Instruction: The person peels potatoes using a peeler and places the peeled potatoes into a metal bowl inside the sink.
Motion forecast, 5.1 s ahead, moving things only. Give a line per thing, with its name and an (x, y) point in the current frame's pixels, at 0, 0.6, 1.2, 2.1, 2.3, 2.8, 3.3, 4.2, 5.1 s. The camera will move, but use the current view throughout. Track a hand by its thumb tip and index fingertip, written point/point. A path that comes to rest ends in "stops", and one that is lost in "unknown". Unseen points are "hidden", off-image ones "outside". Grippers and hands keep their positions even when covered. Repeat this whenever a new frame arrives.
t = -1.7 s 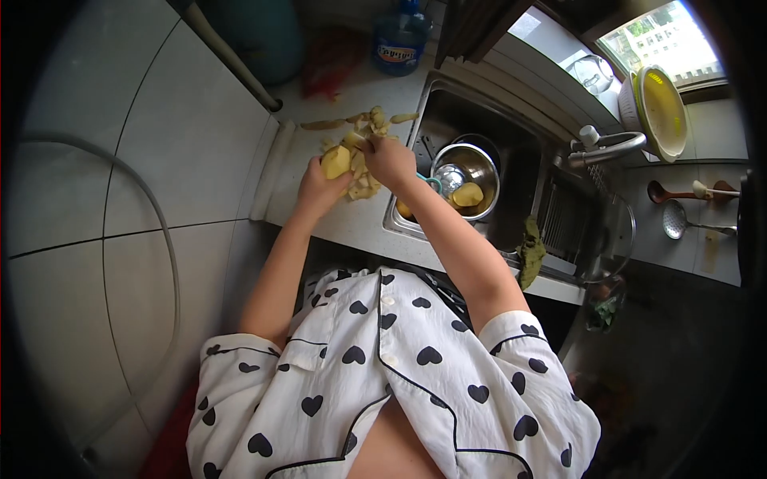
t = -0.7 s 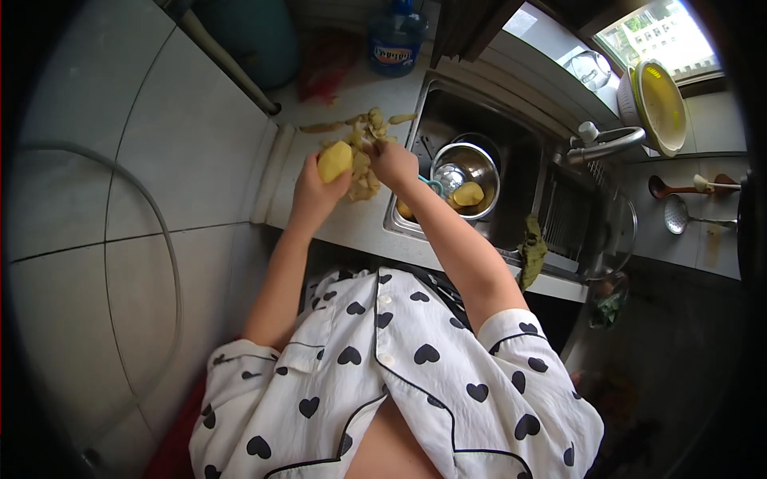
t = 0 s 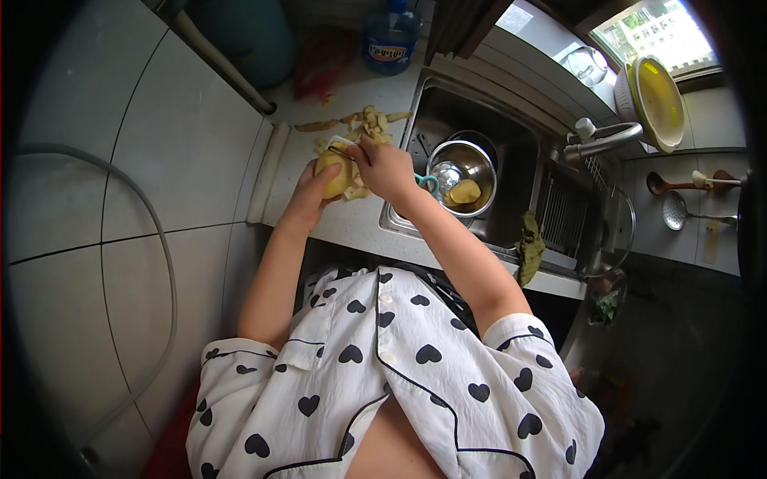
left hand: (336, 163)/(338, 157) (329, 160)/(342, 160) (320, 165)/(336, 162) (334, 161)/(347, 159) (338, 162)/(348, 158) (342, 169)/(334, 158) (337, 165)/(342, 154) (329, 161)/(339, 158) (326, 161)/(342, 162)

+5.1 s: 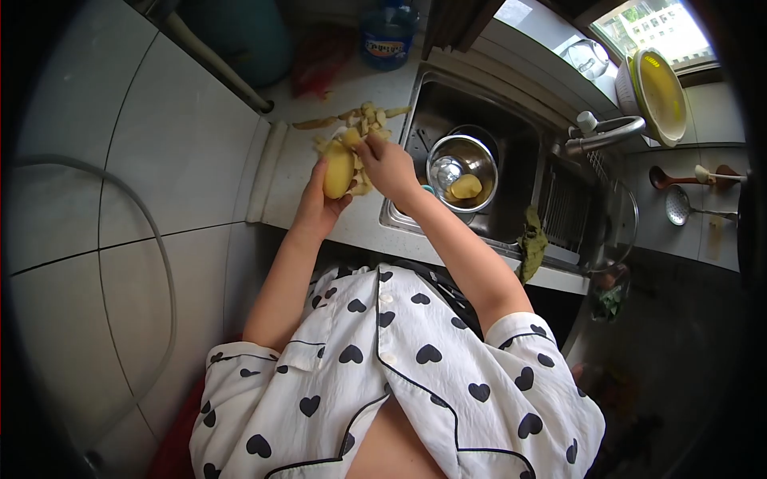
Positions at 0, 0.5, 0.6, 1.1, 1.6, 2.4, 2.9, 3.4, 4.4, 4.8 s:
peeler with teal handle and white head: (355, 143) (348, 142) (355, 147) (339, 144) (350, 141) (365, 145) (348, 145) (346, 144) (449, 202) (469, 206)
smaller oval yellow potato: (338, 170) (327, 172) (328, 173) (321, 171) (339, 172) (340, 173) (334, 165) (328, 167) (433, 175) (459, 175)
left hand: (324, 159)/(341, 160) (312, 159)/(331, 160) (310, 162)/(335, 165) (305, 155)/(337, 158) (321, 155)/(341, 156) (348, 177)/(343, 156) (346, 179)/(327, 146) (339, 182)/(319, 150) (446, 175)/(437, 170) (470, 179)/(456, 170)
right hand: (359, 144)/(367, 154) (351, 146)/(359, 151) (356, 147)/(362, 150) (344, 146)/(355, 152) (349, 143)/(353, 153) (368, 139)/(374, 143) (356, 144)/(368, 150) (353, 142)/(364, 147) (447, 172)/(441, 175) (472, 180)/(467, 182)

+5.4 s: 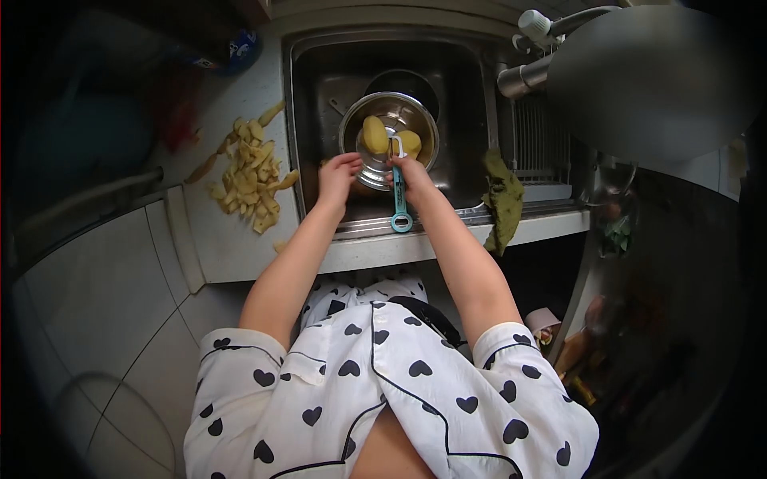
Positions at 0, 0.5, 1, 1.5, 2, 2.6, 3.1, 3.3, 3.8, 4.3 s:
peeler with teal handle and white head: (398, 183) (375, 199) (338, 190) (338, 182) (348, 192) (326, 214) (208, 238) (204, 225) (207, 218) (211, 189)
large long potato: (329, 171) (329, 171) (322, 171) (326, 174) (328, 174) (282, 180) (206, 222) (208, 226) (216, 234) (208, 242)
left hand: (350, 166)/(357, 154) (336, 182)/(341, 174) (320, 175)/(333, 172) (328, 174)/(338, 173) (330, 175)/(327, 177) (276, 184)/(282, 161) (168, 219)/(205, 207) (177, 222)/(208, 214) (190, 231)/(214, 221) (177, 242)/(212, 223)
right hand: (393, 155)/(390, 158) (356, 178)/(354, 183) (325, 170)/(326, 171) (323, 165)/(327, 166) (332, 173)/(329, 171) (301, 185)/(292, 182) (205, 247)/(220, 232) (204, 233)/(216, 217) (206, 222)/(215, 209) (218, 195)/(220, 182)

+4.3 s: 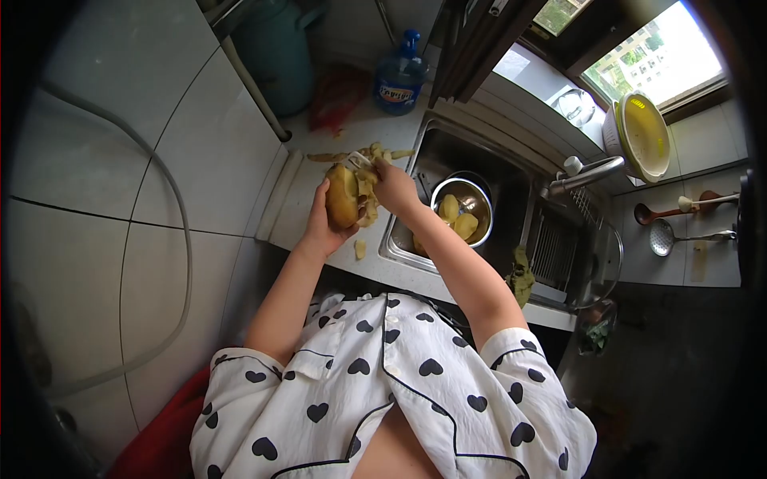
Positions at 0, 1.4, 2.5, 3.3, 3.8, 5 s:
peeler with teal handle and white head: (367, 166) (362, 172) (336, 177) (363, 154) (352, 183) (351, 172)
large long potato: (343, 196) (333, 191) (324, 199) (336, 189) stops
left hand: (326, 178)/(354, 187) (315, 175)/(341, 186) (308, 182)/(331, 189) (320, 167)/(342, 175) (323, 170)/(346, 180) (323, 166)/(345, 169)
right hand: (372, 173)/(373, 167) (360, 169)/(366, 173) (335, 174)/(341, 176) (364, 160)/(371, 168) (352, 183)/(361, 184) (354, 174)/(363, 179)

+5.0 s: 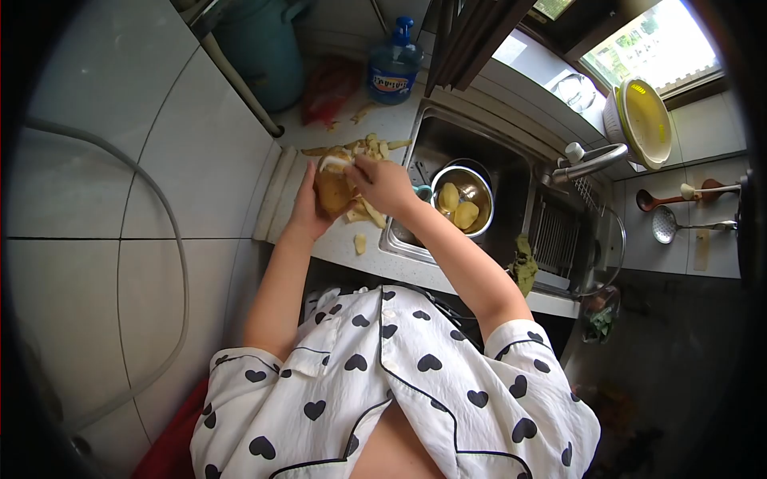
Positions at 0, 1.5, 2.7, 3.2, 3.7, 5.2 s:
peeler with teal handle and white head: (346, 168) (349, 174) (351, 182) (364, 167) (360, 168) (351, 177)
large long potato: (334, 187) (337, 186) (341, 185) (344, 200) (343, 198) (341, 194)
left hand: (317, 162)/(340, 164) (321, 163)/(348, 173) (322, 159)/(352, 171) (326, 174)/(358, 189) (326, 171)/(353, 182) (325, 168)/(346, 174)

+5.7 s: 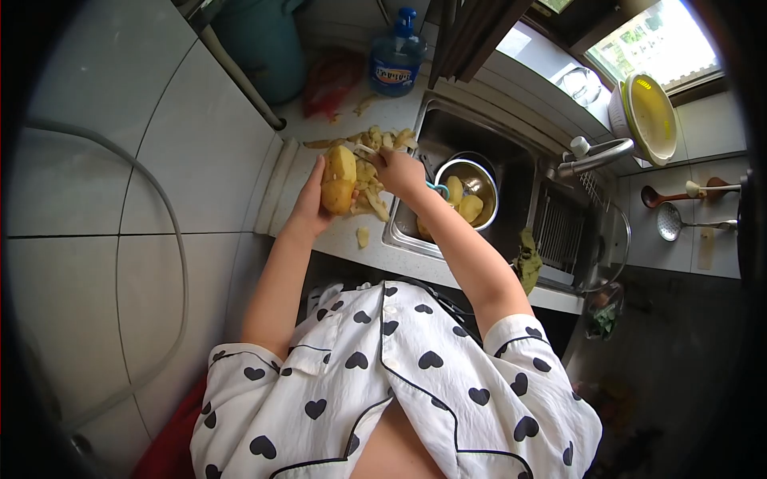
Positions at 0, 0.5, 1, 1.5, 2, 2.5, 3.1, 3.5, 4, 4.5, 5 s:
peeler with teal handle and white head: (369, 154) (350, 178) (342, 160) (354, 158) (350, 152) (366, 142) (374, 158) (353, 151) (374, 159) (366, 133) (357, 158)
large long potato: (339, 181) (342, 185) (330, 190) (337, 190) (340, 191) (347, 176) (347, 176) (345, 172) stops
left hand: (320, 155)/(348, 166) (326, 159)/(352, 167) (317, 166)/(343, 174) (324, 164)/(350, 173) (323, 169)/(342, 168) (354, 170)/(342, 155) (359, 174)/(342, 160) (359, 178)/(338, 162) (360, 184)/(337, 161) (359, 178)/(338, 160) (362, 177)/(337, 161)
right hand: (373, 158)/(379, 161) (356, 179)/(367, 179) (350, 161)/(358, 162) (359, 160)/(369, 165) (355, 155)/(363, 159) (370, 145)/(375, 152) (369, 152)/(375, 159) (359, 154)/(370, 158) (366, 161)/(372, 162) (371, 144)/(378, 149) (367, 162)/(374, 165)

